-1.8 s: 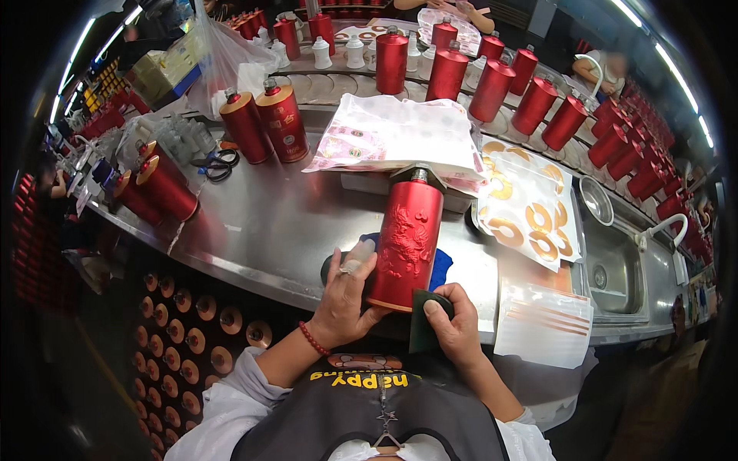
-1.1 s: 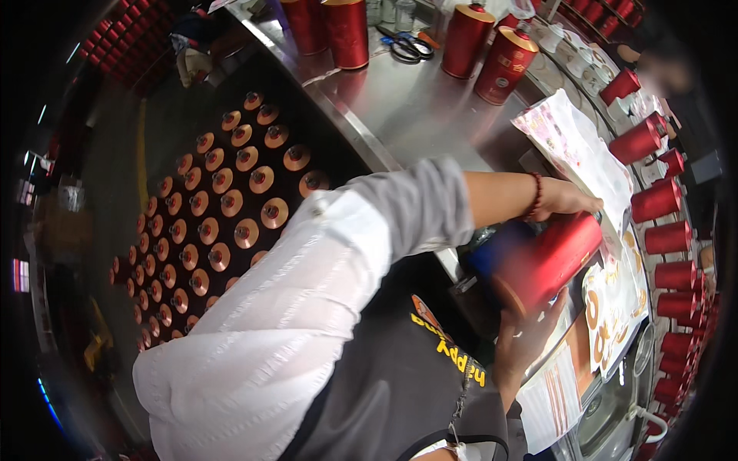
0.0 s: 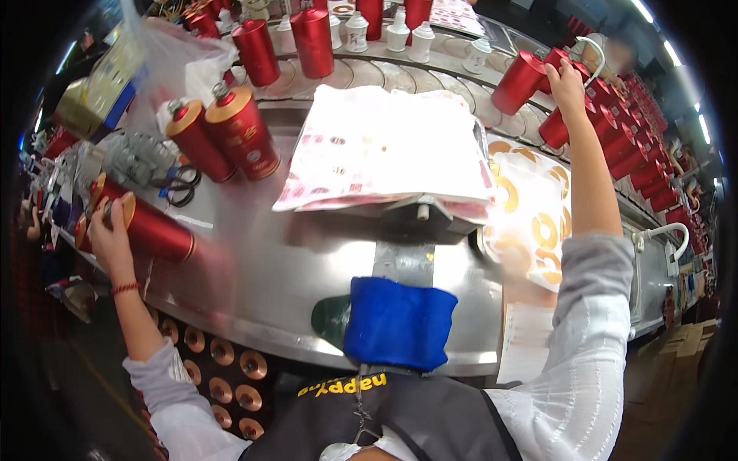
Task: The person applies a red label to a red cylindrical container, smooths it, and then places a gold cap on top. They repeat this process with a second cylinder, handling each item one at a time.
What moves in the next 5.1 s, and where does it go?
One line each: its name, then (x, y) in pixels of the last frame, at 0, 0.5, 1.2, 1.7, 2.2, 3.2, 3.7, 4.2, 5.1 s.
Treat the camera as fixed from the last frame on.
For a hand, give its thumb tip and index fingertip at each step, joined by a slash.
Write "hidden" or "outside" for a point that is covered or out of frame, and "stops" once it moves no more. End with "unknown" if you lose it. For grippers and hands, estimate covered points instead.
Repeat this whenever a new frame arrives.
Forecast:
red cylindrical bottle: (518, 83) (542, 100) (270, 292) (239, 281) (287, 305) (257, 316) (312, 322) (325, 317) (302, 323)
dark green scraper: (331, 319) (331, 319) (331, 319) (337, 318) (326, 261) (326, 261) hidden hidden hidden
gold ring label: hidden hidden hidden hidden hidden (571, 239) (577, 228) (387, 242) (325, 290)
left hand: (114, 206)/(102, 205) (289, 271)/(286, 253) (294, 331)/(204, 264) (250, 311)/(179, 272) (292, 380)/(237, 275) (264, 381)/(239, 291) (291, 370)/(286, 275) (343, 357)/(280, 318) (283, 330)/(272, 272)
right hand: (543, 63)/(556, 61) (558, 73)/(570, 78) (298, 237)/(298, 193) (344, 309)/(335, 291) (538, 256)/(523, 249) (580, 241)/(590, 249) (592, 217)/(589, 219) (414, 251)/(387, 239) (354, 285)/(344, 293)

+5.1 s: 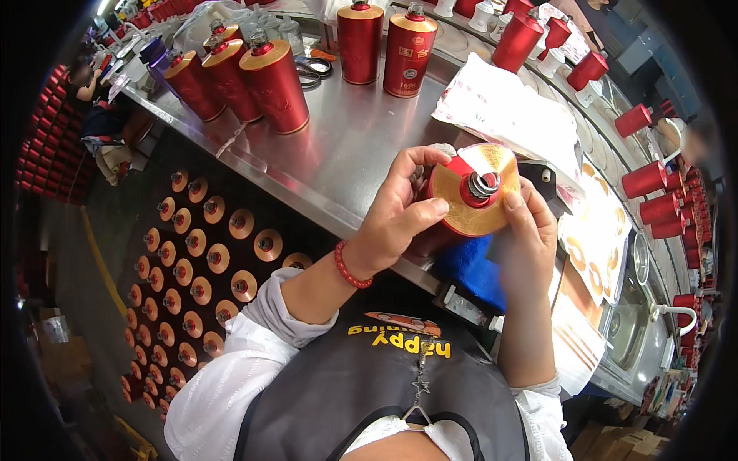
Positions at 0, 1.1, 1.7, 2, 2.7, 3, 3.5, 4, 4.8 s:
red cylindrical bottle: (458, 205) (453, 199) (452, 200) (452, 201) (455, 200) (454, 200) (457, 193) (455, 191) (452, 182)
gold ring label: (473, 192) (468, 191) (467, 193) (469, 193) (471, 197) (470, 195) (471, 192) (464, 187) (462, 172)
left hand: (442, 202)/(444, 154) (445, 192)/(447, 153) (441, 187)/(445, 148) (441, 183)/(447, 150) (444, 176)/(452, 150) (447, 170)/(454, 150) (455, 239)/(456, 204) (451, 240)/(467, 236) (443, 221)/(431, 184)
right hand: (511, 192)/(495, 198) (482, 211)/(495, 181) (479, 210)/(492, 175) (478, 210)/(493, 177) (475, 214)/(490, 181) (474, 211)/(491, 178) (468, 209)/(490, 179) (487, 187)/(488, 176) (470, 188)/(478, 183)

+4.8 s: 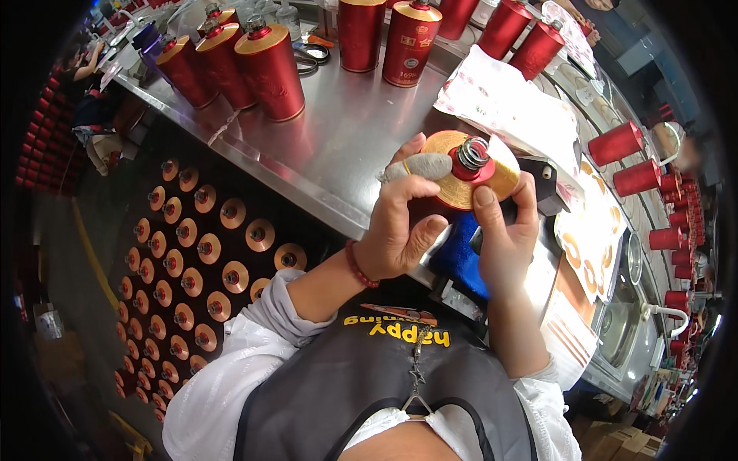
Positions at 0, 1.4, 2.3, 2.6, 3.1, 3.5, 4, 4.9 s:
red cylindrical bottle: (458, 182) (463, 186) (458, 197) (452, 198) (449, 193) stops
gold ring label: (467, 171) (470, 178) (464, 190) (460, 185) (454, 184) stops
left hand: (447, 223)/(437, 184) (461, 238)/(457, 217) (468, 210)/(431, 147) (447, 195)/(425, 126) (457, 204)/(440, 147) (454, 202)/(439, 143) (452, 204)/(438, 144) (428, 186)/(430, 140)
right hand: (476, 189)/(484, 184) (489, 186)/(497, 183) (500, 192)/(503, 191) (506, 192)/(488, 170) (479, 204)/(489, 168) (482, 195)/(484, 167) (478, 190)/(478, 158) (458, 204)/(480, 153)

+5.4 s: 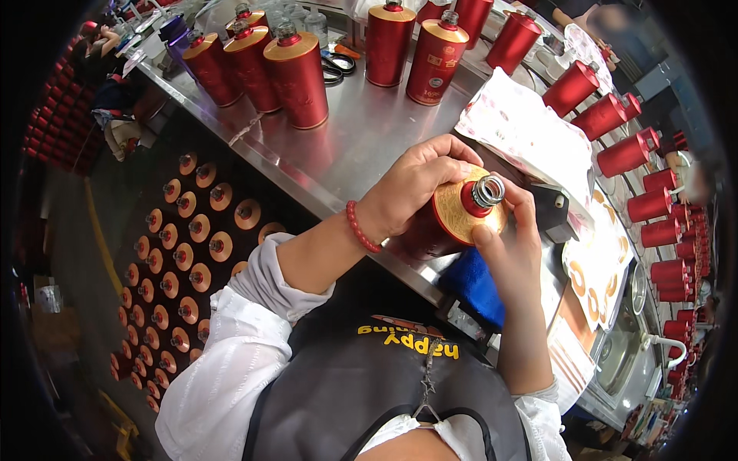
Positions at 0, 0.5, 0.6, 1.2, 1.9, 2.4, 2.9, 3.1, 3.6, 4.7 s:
red cylindrical bottle: (452, 216) (461, 210) (463, 210) (464, 214) (468, 220) (466, 216) (470, 216) (471, 217) (471, 223) (471, 225)
dark green scraper: hidden hidden (509, 218) (489, 273) (530, 249) (521, 210) (522, 164) (520, 170) (506, 182) (515, 163)
gold ring label: (470, 205) (466, 197) (468, 197) (471, 206) (475, 210) (472, 210) (476, 212) (478, 213) (476, 219) (483, 216)
left hand: (464, 163)/(480, 164) (466, 262)/(487, 255) (473, 265)/(493, 257) (469, 256)/(451, 159) (470, 259)/(459, 176) (467, 257)/(454, 161) (468, 252)/(463, 167) (465, 254)/(459, 165) (468, 251)/(473, 174) (470, 241)/(474, 171)
right hand: (471, 227)/(493, 181) (514, 216)/(491, 178) (516, 221)/(510, 181) (497, 272)/(502, 251) (533, 238)/(538, 222) (520, 183)/(521, 167) (507, 163)/(513, 140) (511, 166)/(515, 147) (504, 166)/(508, 147) (509, 153)/(509, 139)

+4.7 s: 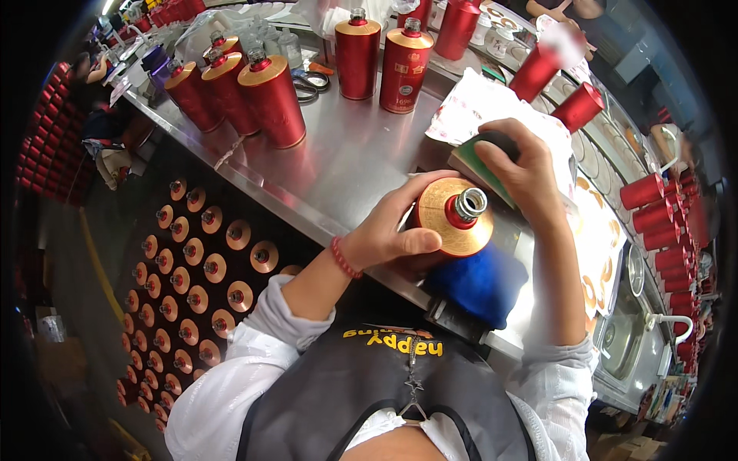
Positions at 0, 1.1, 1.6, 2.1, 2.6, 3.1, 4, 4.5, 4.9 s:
dark green scraper: (484, 161) (480, 161) (484, 155) (446, 164) (503, 186) (489, 198) hidden hidden (477, 253)
left hand: (441, 243)/(445, 174) (469, 251)/(461, 180) (468, 250)/(472, 175) (450, 245)/(460, 183) (450, 248)/(460, 175) (448, 252)/(441, 170) (463, 266)/(476, 260) (469, 270)/(485, 263) (462, 275)/(439, 173)
right hand: (476, 152)/(476, 139) (476, 153)/(473, 140) (472, 147)/(472, 136) (444, 152)/(442, 134) (496, 166)/(493, 155) (486, 179)/(482, 172) (440, 265)/(479, 183) (442, 262)/(482, 186) (483, 263)/(486, 250)

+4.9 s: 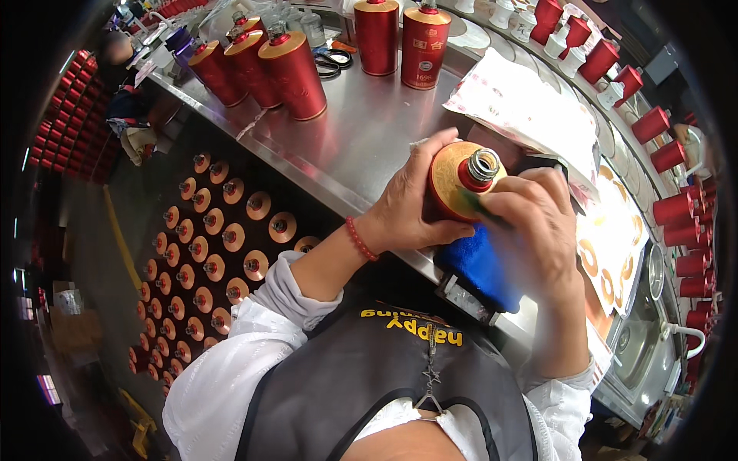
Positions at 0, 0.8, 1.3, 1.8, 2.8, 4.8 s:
red cylindrical bottle: (461, 187) (465, 187) (465, 191) (465, 188) (465, 183) (518, 232)
dark green scraper: (484, 209) (522, 212) (521, 164) (483, 138) (492, 205) (464, 163)
left hand: (472, 239)/(449, 134) (485, 231)/(442, 144) (484, 236)/(443, 147) (485, 238)/(445, 146) (470, 232)/(450, 140) (488, 281)/(504, 208)
right hand: (491, 222)/(493, 204) (512, 198)/(523, 194) (505, 141)/(515, 137) (460, 114)/(463, 112) (481, 220)/(488, 204) (622, 205)/(615, 185)

